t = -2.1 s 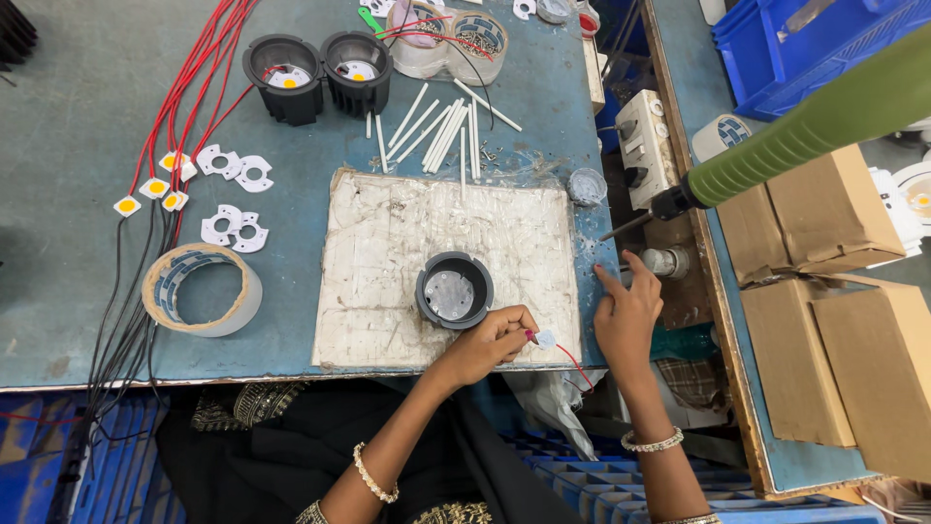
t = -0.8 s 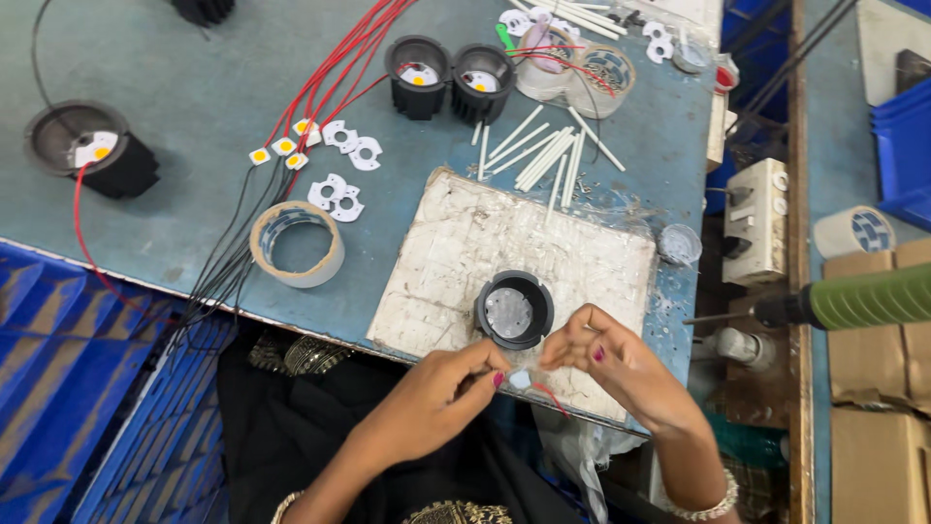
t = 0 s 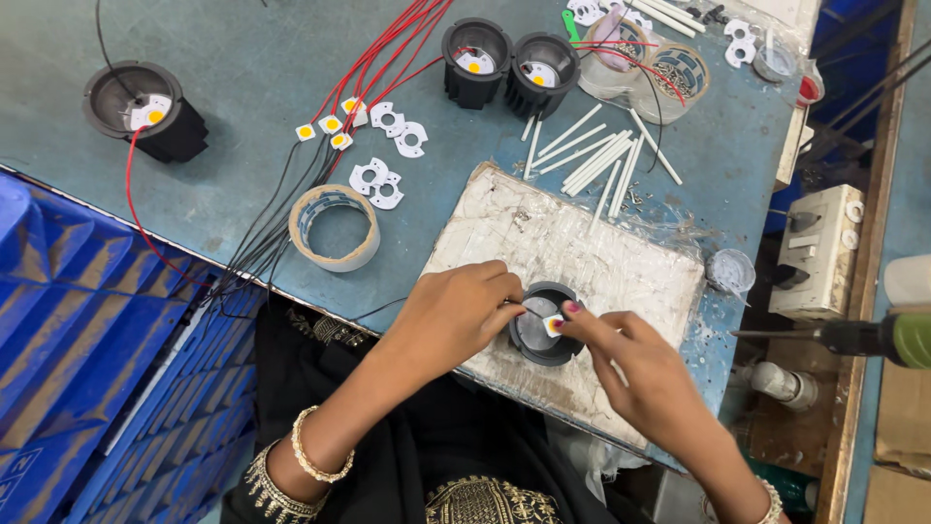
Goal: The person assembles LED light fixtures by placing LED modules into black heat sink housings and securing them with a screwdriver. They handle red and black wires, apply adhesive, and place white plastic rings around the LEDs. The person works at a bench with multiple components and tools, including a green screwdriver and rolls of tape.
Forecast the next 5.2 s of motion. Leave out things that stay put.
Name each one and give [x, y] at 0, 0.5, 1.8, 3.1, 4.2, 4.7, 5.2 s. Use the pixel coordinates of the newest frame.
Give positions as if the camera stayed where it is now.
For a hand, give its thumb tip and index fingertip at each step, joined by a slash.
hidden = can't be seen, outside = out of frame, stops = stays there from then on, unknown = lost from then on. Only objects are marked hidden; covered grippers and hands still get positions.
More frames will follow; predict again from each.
black heat sink housing: [547, 323] [547, 323] [534, 339] [526, 330] [544, 346] stops
LED module with red and black wires: [554, 325] [533, 318] [519, 336] [519, 336] hidden hidden [533, 343]
white plastic ring: [368, 176] [368, 176] [365, 174] [517, 329] hidden hidden [534, 346]
left hand: [521, 312]/[513, 301] [522, 318]/[513, 307] [527, 379]/[523, 299] [509, 380]/[491, 298] [531, 330]/[535, 314] [530, 327]/[535, 314] [511, 334]/[529, 326]
right hand: [592, 354]/[563, 316] [582, 359]/[539, 298] [363, 192]/[371, 159] [574, 316]/[564, 290] [572, 327]/[560, 317] [571, 324]/[560, 314] [577, 329]/[566, 317]

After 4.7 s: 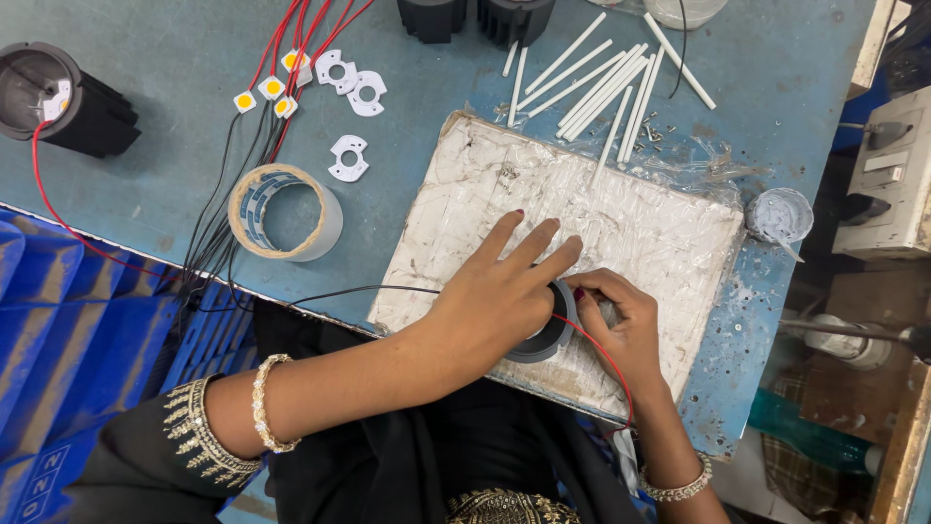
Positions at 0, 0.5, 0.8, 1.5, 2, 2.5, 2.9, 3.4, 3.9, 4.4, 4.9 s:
black heat sink housing: [543, 325] [544, 322] [540, 326] [525, 328] [511, 343] stops
LED module with red and black wires: hidden [532, 323] [527, 326] [523, 321] [511, 325] stops
white plastic ring: hidden [534, 326] [528, 330] [522, 327] [508, 335] stops
green electric screwdriver: [916, 342] [916, 342] [916, 342] [916, 342] outside outside outside outside outside outside [890, 282]
left hand: [524, 309]/[531, 292] [509, 312]/[528, 302] [503, 309]/[527, 299] [527, 299]/[531, 292] [531, 325]/[544, 280] [566, 273]/[568, 260] [578, 267]/[574, 239] [506, 151]/[497, 167] [493, 167]/[490, 154] [521, 157]/[519, 143] [565, 289]/[587, 260]
right hand: [582, 294]/[569, 284] [590, 300]/[576, 287] [586, 296]/[572, 285] outside outside outside outside outside outside outside outside

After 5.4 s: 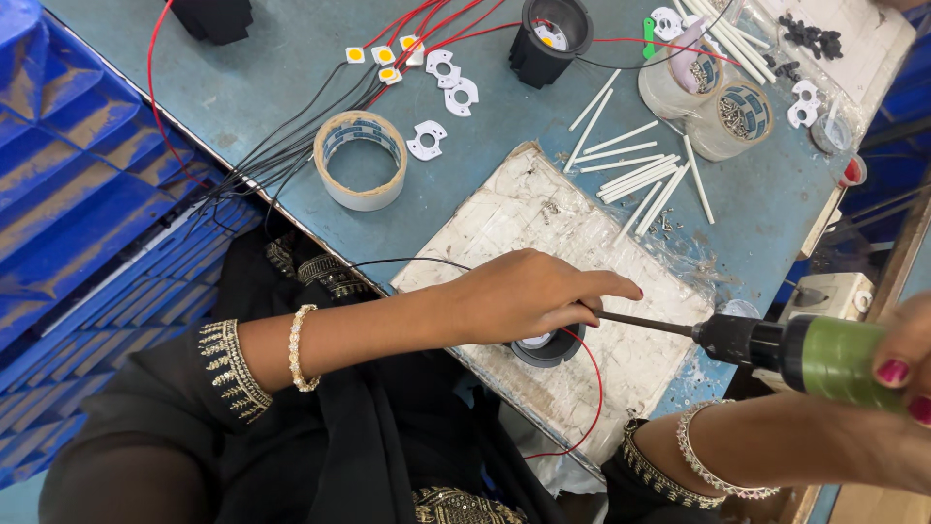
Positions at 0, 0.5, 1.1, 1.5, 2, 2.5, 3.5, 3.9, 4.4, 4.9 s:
black heat sink housing: [547, 338] [547, 338] [559, 329] [566, 330] [565, 328] [566, 331] [564, 327] [565, 329] [565, 330] [549, 321]
green electric screwdriver: [832, 358] [845, 359] [846, 375] [841, 382] [816, 366] [801, 353] [792, 367] [796, 366] [799, 353] [875, 384]
left hand: [595, 323]/[636, 290] [596, 329]/[648, 282] [551, 333]/[561, 310] [567, 306]/[570, 294] [564, 307]/[571, 294] [569, 309]/[573, 290] [570, 308]/[574, 287] [571, 306]/[574, 289] [574, 305]/[575, 288] [581, 193]/[584, 189]
right hand: [893, 396]/[848, 401] outside/[903, 404] outside outside/[881, 360] outside/[843, 336] outside/[799, 331] outside/[805, 339] [910, 506]/[789, 331] outside/[788, 339] outside

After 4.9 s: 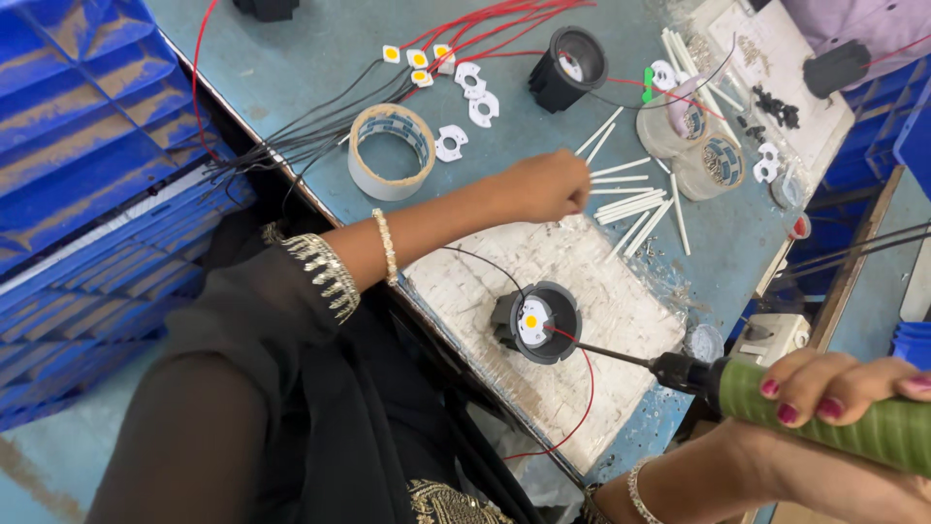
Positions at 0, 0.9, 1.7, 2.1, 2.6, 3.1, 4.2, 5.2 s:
green electric screwdriver: [807, 403] [807, 401] [800, 388] [806, 390] [815, 412] [810, 407] [786, 404] [781, 395]
left hand: [572, 215]/[575, 213] [559, 223]/[563, 215] [563, 226]/[569, 212] [559, 267]/[571, 252] [550, 321]/[567, 283] [547, 324]/[572, 284] [499, 361]/[542, 297] [502, 337]/[506, 311]
right hand: outside/[879, 400] outside/[824, 389] outside/[820, 376] outside/[852, 381] outside/[899, 409] outside/[888, 414] outside/[846, 397] outside/[791, 385]

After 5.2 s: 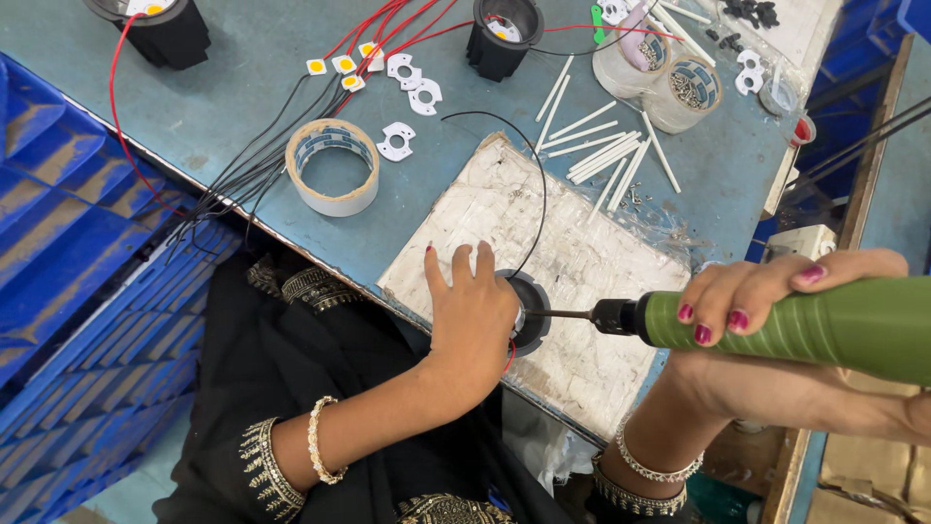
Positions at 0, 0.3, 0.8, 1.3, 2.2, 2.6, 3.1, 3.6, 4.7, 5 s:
black heat sink housing: [524, 313] [526, 312] [527, 313] [528, 314] [527, 313] [528, 314] [524, 309] [517, 333] stops
white plastic ring: hidden hidden hidden hidden hidden hidden [515, 318] [505, 341] hidden hidden
green electric screwdriver: [778, 323] [774, 312] [760, 292] [755, 270] [763, 260] [776, 277] [768, 283] [766, 317] [742, 336] [750, 321]
left hand: [491, 323]/[489, 296] [492, 323]/[493, 297] [493, 323]/[495, 305] [494, 321]/[496, 307] [497, 320]/[496, 308] [495, 321]/[496, 309] [540, 346]/[503, 279] [501, 382]/[531, 289] [489, 342]/[496, 330] [490, 339]/[496, 329]
right hand: outside/[786, 311] outside/[768, 300] [897, 393]/[731, 271] [877, 362]/[705, 270] [805, 334]/[657, 241] [835, 352]/[690, 244] [825, 360]/[695, 265] [829, 407]/[703, 279] [832, 435]/[680, 288] [818, 414]/[680, 284]

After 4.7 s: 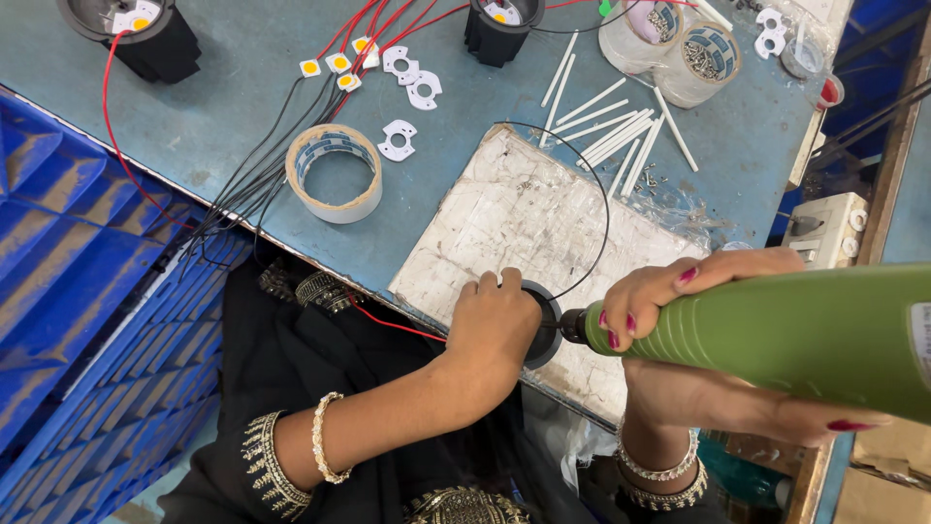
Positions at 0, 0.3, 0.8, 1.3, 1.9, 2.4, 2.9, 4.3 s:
green electric screwdriver: [771, 330] [779, 315] [771, 310] [756, 287] [751, 303] [764, 307] [758, 312] [711, 308]
left hand: [503, 334]/[510, 322] [504, 332]/[511, 321] [500, 333]/[509, 322] [502, 333]/[511, 322] [503, 334]/[511, 321] [506, 331]/[513, 319] [503, 335]/[514, 318] [519, 361]/[510, 278]
right hand: [873, 441]/[702, 279] [857, 419]/[702, 274] [929, 419]/[707, 290] [891, 405]/[703, 280] [844, 412]/[690, 267] [873, 407]/[703, 265] [857, 428]/[703, 268] [668, 287]/[696, 262]

